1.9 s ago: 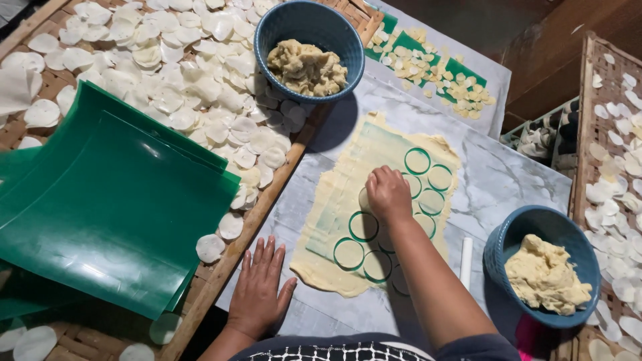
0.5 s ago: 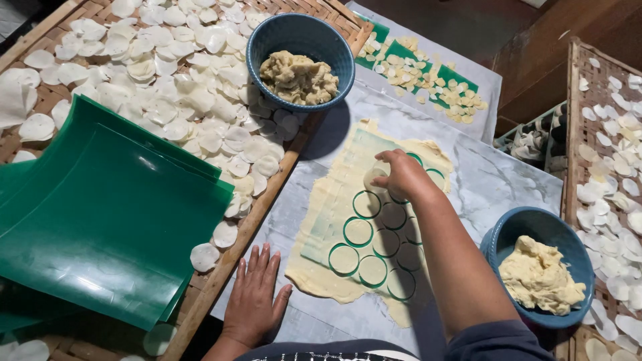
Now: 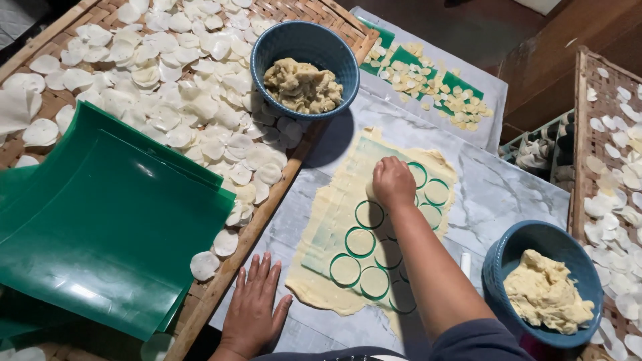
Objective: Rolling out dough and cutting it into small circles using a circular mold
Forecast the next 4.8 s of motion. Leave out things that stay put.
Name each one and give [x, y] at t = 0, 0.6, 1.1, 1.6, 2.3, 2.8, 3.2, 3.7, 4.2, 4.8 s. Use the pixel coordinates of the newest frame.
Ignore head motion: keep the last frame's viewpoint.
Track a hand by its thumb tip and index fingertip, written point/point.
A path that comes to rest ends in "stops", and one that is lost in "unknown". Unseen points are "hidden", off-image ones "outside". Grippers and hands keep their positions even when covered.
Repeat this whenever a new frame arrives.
clear plastic cup used as a cutter: [379, 189] [378, 188] [396, 163] [392, 166] [389, 164] [387, 163] [368, 163] [366, 161] [363, 160] [363, 187]
right hand: [380, 164]/[381, 168] [374, 163]/[381, 166] [393, 168]/[398, 143] [389, 171]/[391, 147] [388, 142]/[391, 147] [385, 165]/[392, 144] [366, 166]/[370, 145] [359, 145]/[363, 145] [359, 145]/[362, 145] [363, 191]/[363, 164]

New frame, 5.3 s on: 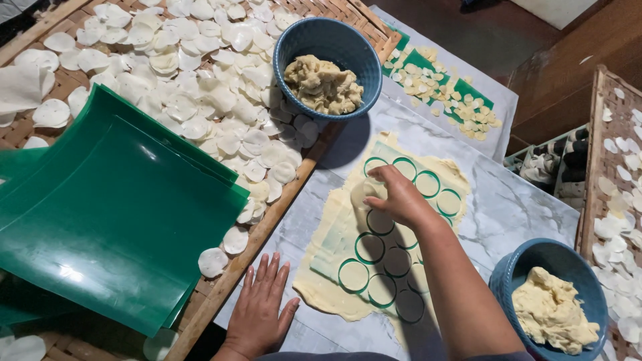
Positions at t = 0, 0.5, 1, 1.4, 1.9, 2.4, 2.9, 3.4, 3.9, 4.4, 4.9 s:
clear plastic cup used as a cutter: [369, 195] [364, 192] [362, 191] [367, 193] [360, 225] [357, 221] [352, 220] [351, 216] [355, 231] [341, 249] [340, 248]
right hand: [368, 203]/[371, 175] [359, 174]/[361, 174] [357, 175]/[361, 175] [367, 200]/[366, 173] [366, 240]/[362, 206] [357, 233]/[356, 201] [349, 198]/[352, 201] [347, 194]/[349, 197] [353, 247]/[358, 208] [341, 266]/[342, 228] [341, 263]/[346, 220]

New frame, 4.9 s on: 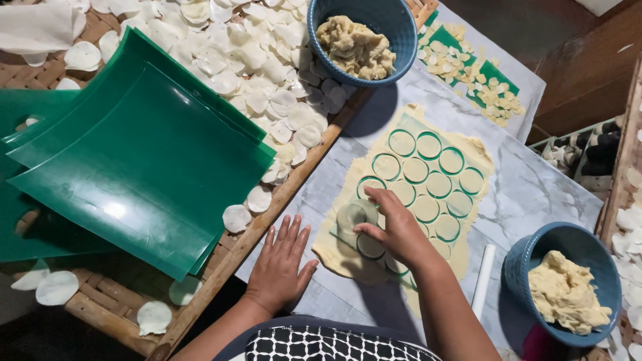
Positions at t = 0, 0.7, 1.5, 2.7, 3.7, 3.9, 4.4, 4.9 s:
clear plastic cup used as a cutter: [357, 217] [357, 217] [354, 217] [441, 285] [486, 343] stops
pale yellow dough sheet trimmings: [406, 202] [406, 202] [406, 202] [406, 202] [406, 202] [406, 202] [406, 202] [454, 282]
left hand: [315, 261]/[306, 225] [315, 260]/[305, 225] [314, 261]/[305, 226] [307, 261]/[304, 228] [361, 295]/[369, 280] [362, 283]/[372, 274] stops
right hand: [357, 231]/[365, 190] [376, 212]/[373, 202] [351, 195]/[352, 200] [424, 291]/[456, 268] [414, 307]/[419, 303] [416, 306]/[419, 304] [467, 315]/[463, 306] [473, 297]/[480, 297]

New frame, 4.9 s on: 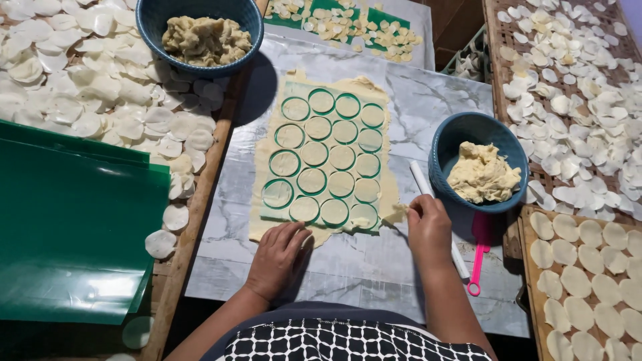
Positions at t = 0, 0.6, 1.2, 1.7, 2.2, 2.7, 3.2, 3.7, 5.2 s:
pale yellow dough sheet trimmings: [394, 209] [393, 187] [392, 163] [384, 170] [384, 151] [385, 131] [390, 124] [380, 108] [350, 98]
left hand: [307, 248]/[311, 229] [306, 248]/[305, 229] [307, 248]/[303, 228] [265, 245]/[258, 220] [265, 244]/[258, 219] [264, 243]/[255, 219] [264, 245]/[256, 222] [266, 254]/[257, 235] [266, 249]/[258, 231]
right hand: [408, 213]/[412, 210] [409, 181]/[407, 175] [404, 163]/[399, 157] [388, 174]/[389, 173] [386, 155]/[392, 148] [394, 141]/[392, 124] [391, 131]/[399, 122] [374, 109]/[400, 94] [340, 90]/[364, 76]

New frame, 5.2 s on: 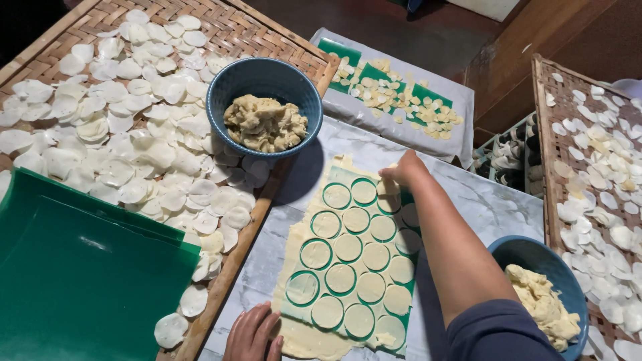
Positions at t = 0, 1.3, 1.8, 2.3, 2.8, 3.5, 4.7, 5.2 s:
pale yellow dough sheet trimmings: [388, 175] [324, 170] [324, 170] [324, 171] [292, 187] [282, 239] [278, 237] [275, 255]
right hand: [381, 173]/[407, 162] [321, 159]/[345, 147] [318, 172]/[343, 168] [340, 165]/[339, 156] [292, 201]/[292, 190] [299, 211]/[306, 197] [281, 246]/[285, 215] [274, 266]/[278, 244]

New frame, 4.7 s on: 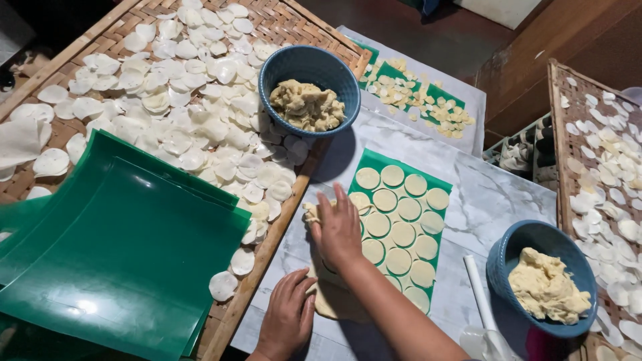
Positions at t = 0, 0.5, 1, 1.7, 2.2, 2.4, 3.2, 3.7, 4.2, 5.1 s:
pale yellow dough sheet trimmings: [313, 214] [311, 230] [327, 229] [338, 276] [347, 314] [344, 322] [340, 327] [361, 327] [390, 321] [416, 343]
left hand: [313, 301]/[315, 280] [308, 300]/[312, 287] [307, 299]/[312, 283] [281, 309]/[281, 288] [291, 318]/[293, 296] [311, 317]/[315, 294] [318, 346]/[317, 319] [322, 329]/[323, 305] [337, 314]/[339, 288] [338, 315]/[338, 289]
right hand: [315, 223]/[321, 193] [309, 240]/[314, 220] [328, 214]/[343, 213] [295, 269]/[307, 238] [345, 342]/[348, 315] [338, 353]/[344, 322] [374, 340]/[373, 324] [361, 357]/[365, 326] [387, 340]/[397, 319] [438, 348]/[436, 319]

